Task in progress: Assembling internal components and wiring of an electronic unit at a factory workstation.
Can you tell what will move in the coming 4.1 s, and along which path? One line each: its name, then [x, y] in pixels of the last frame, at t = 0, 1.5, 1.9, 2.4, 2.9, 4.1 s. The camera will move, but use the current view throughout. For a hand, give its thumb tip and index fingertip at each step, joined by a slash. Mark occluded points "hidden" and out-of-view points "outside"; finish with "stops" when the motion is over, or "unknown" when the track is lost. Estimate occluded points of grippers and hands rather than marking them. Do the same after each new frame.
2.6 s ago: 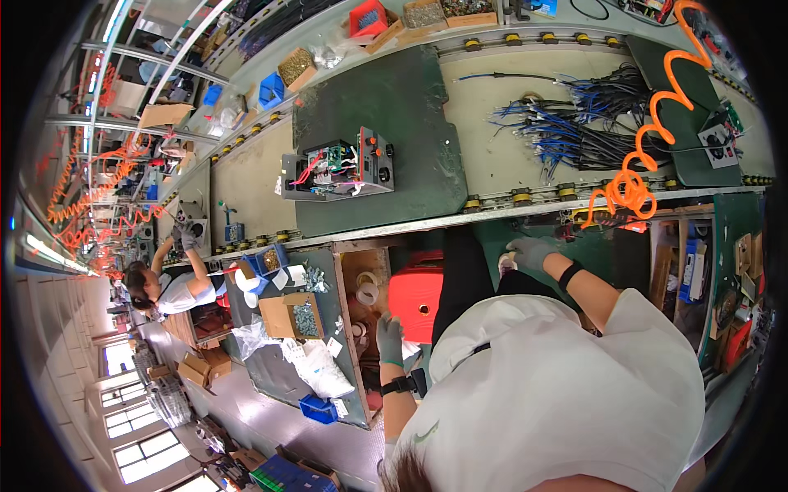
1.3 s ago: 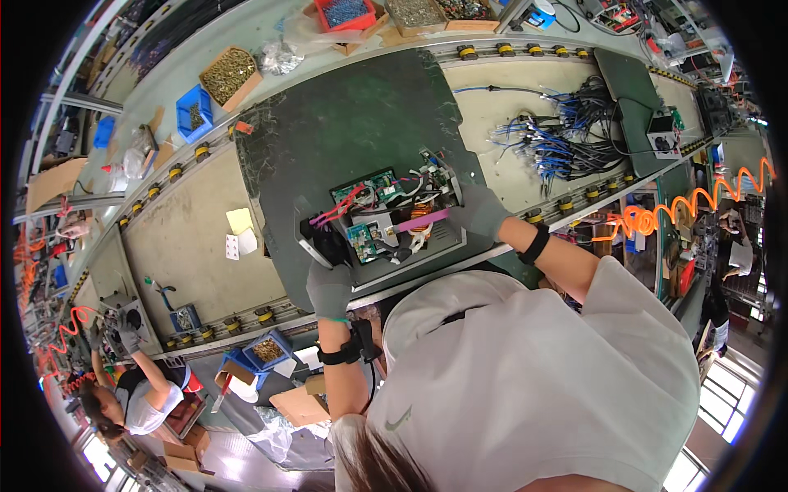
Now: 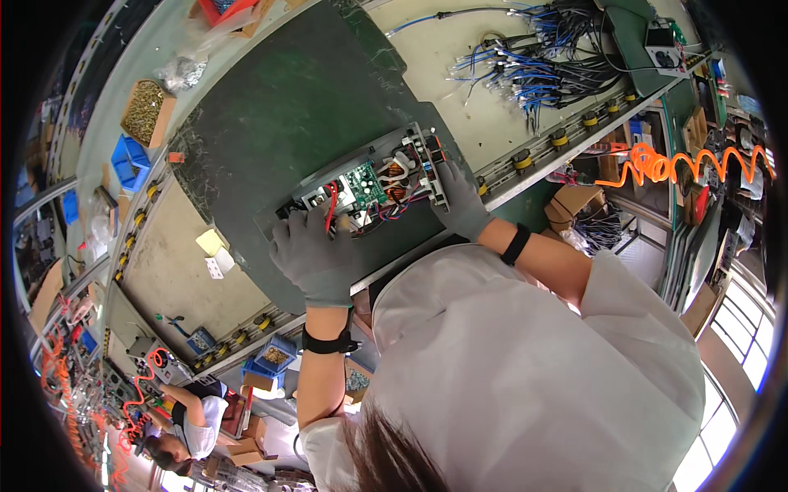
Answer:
open grey electronic unit with wiring: [367, 194] [351, 205] [345, 206] [348, 203] [349, 204] [344, 211]
right hand: [433, 201]/[435, 165] [364, 198]/[357, 190] [361, 201]/[355, 193] [363, 204]/[356, 195] [358, 200]/[353, 194] [359, 197]/[352, 191]

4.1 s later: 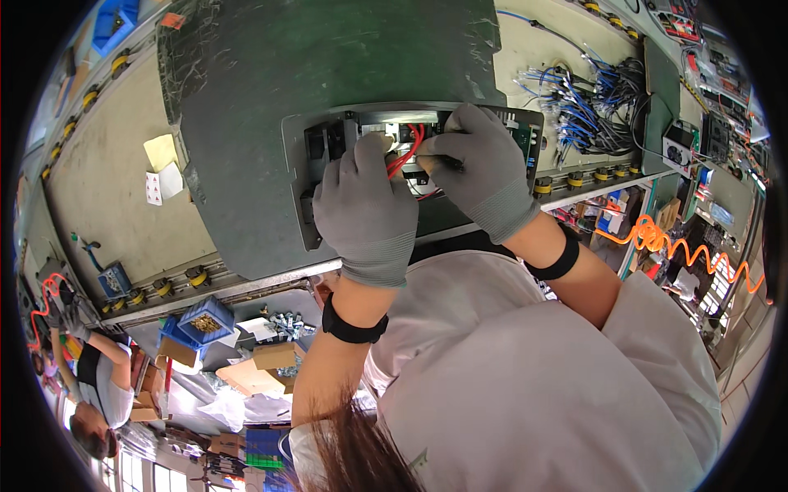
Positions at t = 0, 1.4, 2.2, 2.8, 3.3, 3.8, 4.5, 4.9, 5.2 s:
open grey electronic unit with wiring: [412, 170] [388, 164] [420, 84] [432, 81] [426, 80] [436, 80] [414, 85] [429, 83] [445, 73]
left hand: [379, 173]/[378, 149] [374, 166]/[359, 142] [418, 111]/[374, 66] [430, 103]/[383, 58] [419, 93]/[386, 59] [433, 102]/[392, 61] [427, 112]/[380, 79] [425, 127]/[380, 87] [397, 226]/[337, 209]
right hand: [430, 159]/[428, 147] [435, 158]/[433, 151] [449, 110]/[449, 95] [451, 108]/[453, 94] [455, 107]/[456, 92] [456, 107]/[453, 96] [435, 105]/[432, 93] [439, 99]/[442, 88] [441, 94]/[444, 77]

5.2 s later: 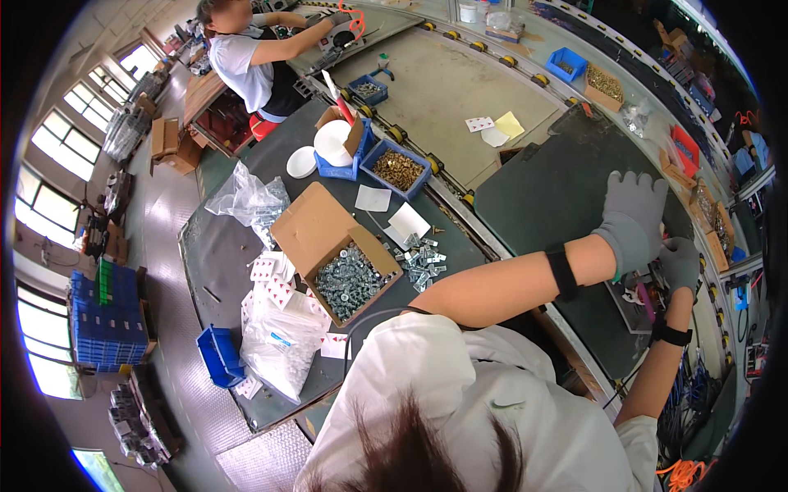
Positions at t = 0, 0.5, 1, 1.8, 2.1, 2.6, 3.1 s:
open grey electronic unit with wiring: [643, 277] [693, 345] stops
dark green work pallet: [579, 234] [579, 234] [583, 228] [620, 275] [642, 308] [646, 324] [644, 323]
left hand: [652, 233]/[653, 190] [448, 229]/[440, 202] [380, 214]/[380, 224] [540, 267]/[528, 248] [546, 229]/[544, 221] [511, 184]/[511, 178] [314, 228]/[313, 225]
right hand: [663, 247]/[666, 245] [688, 267]/[696, 254] [558, 320]/[565, 295] [572, 364]/[601, 354] [599, 391]/[622, 389] [611, 402]/[629, 403] [612, 397]/[630, 391]

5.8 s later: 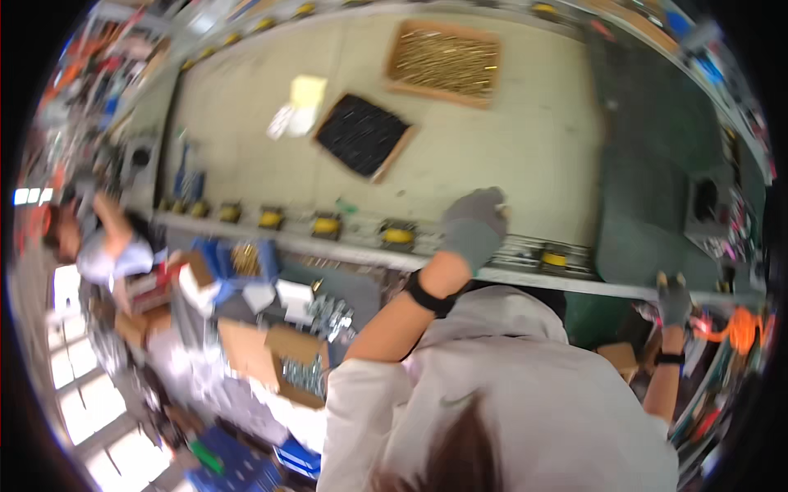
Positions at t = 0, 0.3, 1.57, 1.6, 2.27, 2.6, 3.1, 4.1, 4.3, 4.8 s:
dark green work pallet: [665, 178] [656, 169] [556, 130] [556, 129] [562, 131] [623, 164] stops
left hand: [501, 210]/[495, 201] [454, 252]/[448, 241] [253, 265]/[248, 260] [254, 267]/[249, 263] [233, 288]/[229, 277] [327, 326]/[314, 299] [559, 263]/[538, 248] [625, 281]/[618, 270] [629, 268]/[618, 268] [642, 264]/[629, 272]
right hand: [661, 274]/[669, 279] [663, 268]/[674, 275] [565, 274]/[599, 250] [565, 274]/[599, 250] [570, 281]/[590, 257] [593, 332]/[595, 330] [652, 318]/[670, 329] [736, 350]/[736, 328] [749, 353]/[751, 330] [755, 338]/[755, 319]

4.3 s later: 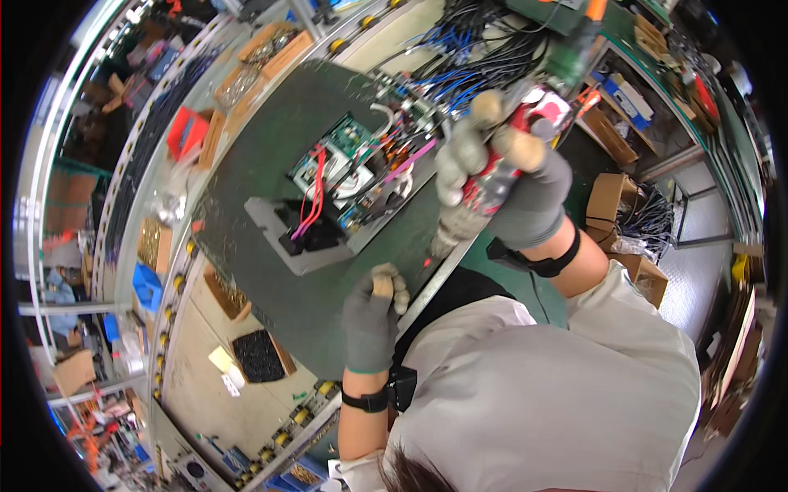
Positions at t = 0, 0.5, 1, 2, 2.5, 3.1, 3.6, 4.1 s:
red pneumatic screwdriver: [502, 166] [423, 149] [460, 150] [522, 111] [405, 27] [328, 74] [296, 90] [249, 69]
small brass screw: hidden [390, 264] [392, 261] [424, 207] [344, 98] hidden hidden hidden
left hand: [383, 273]/[394, 271] [374, 267]/[397, 265] [376, 259]/[397, 257] [346, 218]/[334, 204] [330, 185]/[313, 189] [331, 186]/[317, 185] stops
right hand: [514, 134]/[488, 123] [482, 130]/[465, 119] [483, 139]/[465, 117] [547, 63]/[517, 51] outside [336, 25]/[278, 47] [243, 90]/[251, 67] [231, 124]/[255, 110]

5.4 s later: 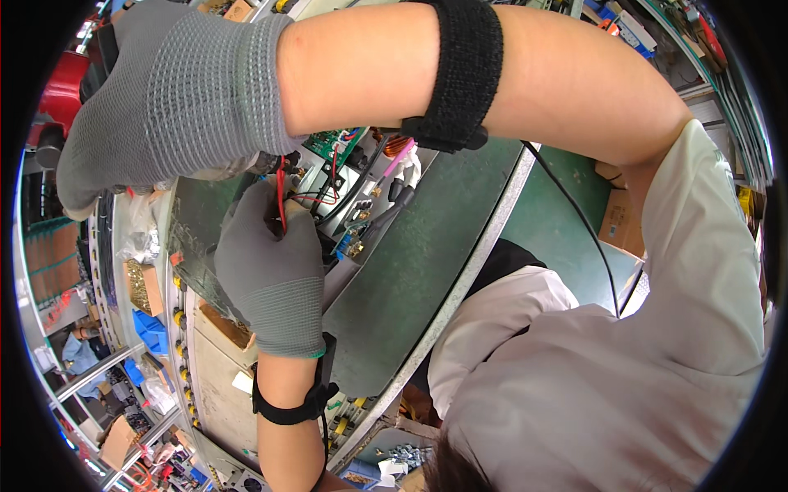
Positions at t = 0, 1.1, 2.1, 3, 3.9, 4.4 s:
open grey electronic unit with wiring: [332, 197] [332, 197] [332, 197] [332, 197] [327, 179] [326, 175]
red pneumatic screwdriver: [111, 105] [138, 94] [120, 99] [666, 56] [637, 119] [583, 96]
left hand: [288, 204]/[277, 186] [288, 198]/[278, 181] [286, 199]/[279, 194] [292, 204]/[280, 183] [335, 277]/[305, 254] [335, 263]/[313, 247]
right hand: [93, 220]/[126, 173] [103, 226]/[139, 179] [115, 230]/[149, 163] [693, 20]/outside [617, 120]/[619, 100] [562, 107]/[567, 86]

